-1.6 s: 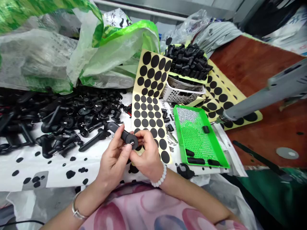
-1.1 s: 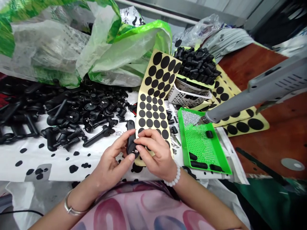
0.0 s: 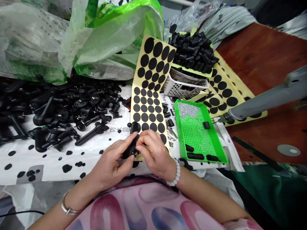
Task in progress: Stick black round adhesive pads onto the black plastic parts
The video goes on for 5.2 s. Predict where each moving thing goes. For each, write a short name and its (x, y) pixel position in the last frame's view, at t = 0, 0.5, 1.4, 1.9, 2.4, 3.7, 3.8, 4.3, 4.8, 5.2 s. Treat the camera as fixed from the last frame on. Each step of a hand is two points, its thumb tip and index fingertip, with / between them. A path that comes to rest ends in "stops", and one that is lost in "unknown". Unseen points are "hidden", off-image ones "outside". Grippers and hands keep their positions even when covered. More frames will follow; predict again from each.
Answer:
black plastic handle part: (133, 140) (134, 140) (134, 140) (133, 137) (131, 136) (126, 134) (125, 134) (123, 131) (124, 131) (125, 131)
left hand: (131, 153)/(136, 132) (132, 154)/(136, 132) (133, 153)/(137, 132) (133, 152)/(135, 130) (128, 144)/(132, 131) (124, 137)/(125, 127) (123, 137)/(124, 129) (126, 140)/(123, 130) (127, 144)/(126, 132) (128, 144)/(128, 133)
right hand: (139, 145)/(137, 149) (141, 144)/(141, 149) (140, 141)/(142, 147) (138, 141)/(140, 146) (135, 141)/(134, 146) (141, 141)/(136, 136) (135, 146)/(132, 139) (132, 145)/(130, 142) (136, 146)/(129, 141) (134, 144)/(134, 147)

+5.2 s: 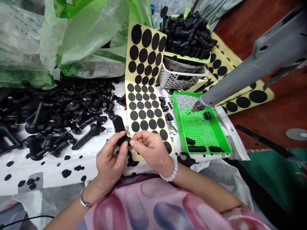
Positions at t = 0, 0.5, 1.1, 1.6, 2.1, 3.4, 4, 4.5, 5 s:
black plastic handle part: (121, 131) (119, 131) (120, 131) (119, 133) (122, 132) (87, 130) (91, 155) hidden hidden
black plastic handle part: (87, 137) (87, 137) (87, 137) (87, 137) (87, 137) (94, 132) (93, 164) hidden hidden
left hand: (126, 144)/(124, 132) (123, 139)/(121, 131) (122, 139)/(121, 131) (110, 136)/(117, 128) (119, 136)/(119, 126) (90, 135)/(84, 121) (93, 167)/(92, 143) unknown
right hand: (131, 143)/(131, 146) (131, 138)/(131, 144) (128, 137)/(132, 135) (123, 133)/(129, 140) (128, 143)/(128, 136) (117, 151)/(114, 154) (106, 154)/(100, 147) (128, 142)/(123, 134) (155, 138)/(151, 137)

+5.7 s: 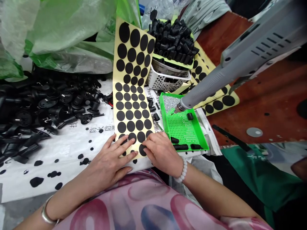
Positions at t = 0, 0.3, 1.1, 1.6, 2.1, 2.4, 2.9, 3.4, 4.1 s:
black plastic handle part: hidden hidden hidden outside (80, 126) (135, 149) (113, 143) (121, 143) (123, 141)
black round adhesive pad: (143, 150) (142, 151) (155, 149) (141, 150) (141, 137) (139, 113) (138, 99) (145, 118) (129, 139)
left hand: (130, 164)/(138, 153) (128, 164)/(137, 154) (122, 162)/(128, 147) (7, 114)/(1, 119) (78, 123)/(77, 111) (122, 155)/(141, 148) (121, 141)/(119, 134) (126, 138)/(124, 123) (126, 146)/(126, 124)
right hand: (144, 147)/(144, 147) (144, 144)/(145, 148) (166, 154)/(163, 154) (150, 154)/(148, 152) (138, 142)/(143, 121) (132, 138)/(136, 118) (124, 128)/(130, 106) (148, 118)/(150, 123) (135, 133)/(140, 139)

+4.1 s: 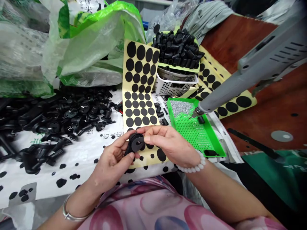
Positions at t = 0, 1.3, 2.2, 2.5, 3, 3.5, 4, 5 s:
black plastic handle part: (133, 146) (131, 145) (131, 150) (132, 150) (132, 150) (131, 150) (129, 148) (126, 147)
black round adhesive pad: (139, 144) (140, 147) (138, 148) (139, 147) (138, 148) (136, 146) (133, 144) (130, 138)
left hand: (136, 151)/(135, 130) (137, 152)/(132, 131) (138, 156)/(135, 134) (138, 157)/(135, 135) (137, 157)/(135, 135) (138, 153)/(135, 135) (132, 149)/(131, 135) (130, 141)/(128, 132)
right hand: (144, 139)/(149, 144) (146, 141)/(151, 146) (143, 142)/(147, 147) (143, 142)/(146, 147) (143, 144)/(147, 148) (141, 143)/(145, 148) (138, 141)/(141, 145) (135, 135)/(134, 138)

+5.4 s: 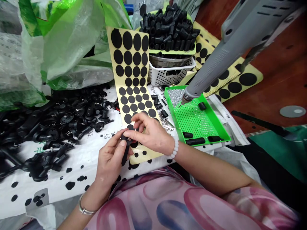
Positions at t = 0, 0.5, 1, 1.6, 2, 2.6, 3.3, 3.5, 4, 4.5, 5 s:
black plastic handle part: (126, 146) (126, 147) (152, 145) (150, 142) (145, 144) (92, 144) stops
black plastic handle part: hidden hidden hidden hidden hidden (63, 147) (54, 152) (53, 141) (122, 147) (93, 132) hidden
black round adhesive pad: (126, 136) (125, 146) (153, 146) (152, 143) (149, 145) hidden hidden hidden hidden hidden hidden
black round adhesive pad: (164, 147) (164, 147) (163, 147) (163, 151) (182, 154) (149, 148) (146, 148) (147, 142) (122, 139) (127, 139) (134, 139)
left hand: (125, 139)/(126, 130) (138, 147)/(132, 134) (147, 147)/(154, 134) (147, 147)/(151, 133) (141, 148)/(145, 132) (71, 149)/(63, 137) (60, 148)/(57, 147) (57, 147)/(53, 141) (118, 152)/(121, 142) (88, 139)/(85, 130) (23, 170)/(14, 171)
right hand: (123, 133)/(130, 123) (159, 130)/(158, 134) (167, 146)/(163, 144) (168, 151)/(167, 154) (190, 159)/(190, 163) (160, 149)/(160, 152) (154, 150)/(154, 153) (153, 144)/(154, 149) (127, 134)/(121, 135) (135, 132)/(134, 136) (140, 133)/(136, 134)

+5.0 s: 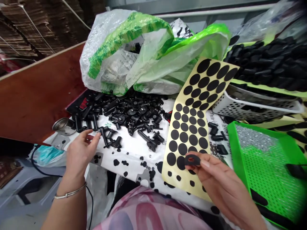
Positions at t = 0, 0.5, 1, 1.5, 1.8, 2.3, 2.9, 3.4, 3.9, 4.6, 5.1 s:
black plastic handle part: (104, 137) (109, 128) (175, 158) (172, 172) (166, 158) (169, 160) (171, 163) (170, 162) (169, 163) (169, 160) (169, 164)
black round adhesive pad: (192, 160) (188, 164) (179, 135) (192, 145) (202, 153) (184, 167) (182, 164) (180, 163) (180, 164) (175, 159) (175, 157)
left hand: (100, 133)/(94, 131) (108, 131)/(106, 126) (161, 165)/(177, 156) (179, 181)/(182, 160) (172, 162)/(167, 146) (174, 169)/(174, 148) (179, 171)/(181, 150) (180, 173)/(180, 151) (179, 172)/(178, 151) (178, 165)/(172, 149) (173, 156)/(171, 148)
right hand: (201, 158)/(192, 156) (196, 162)/(195, 170) (177, 164)/(182, 141) (184, 179)/(187, 153) (210, 155)/(211, 159) (191, 164)/(194, 170) (188, 161)/(190, 169) (186, 160)/(189, 166) (185, 160)/(187, 166) (181, 157)/(184, 163) (181, 154)/(183, 161)

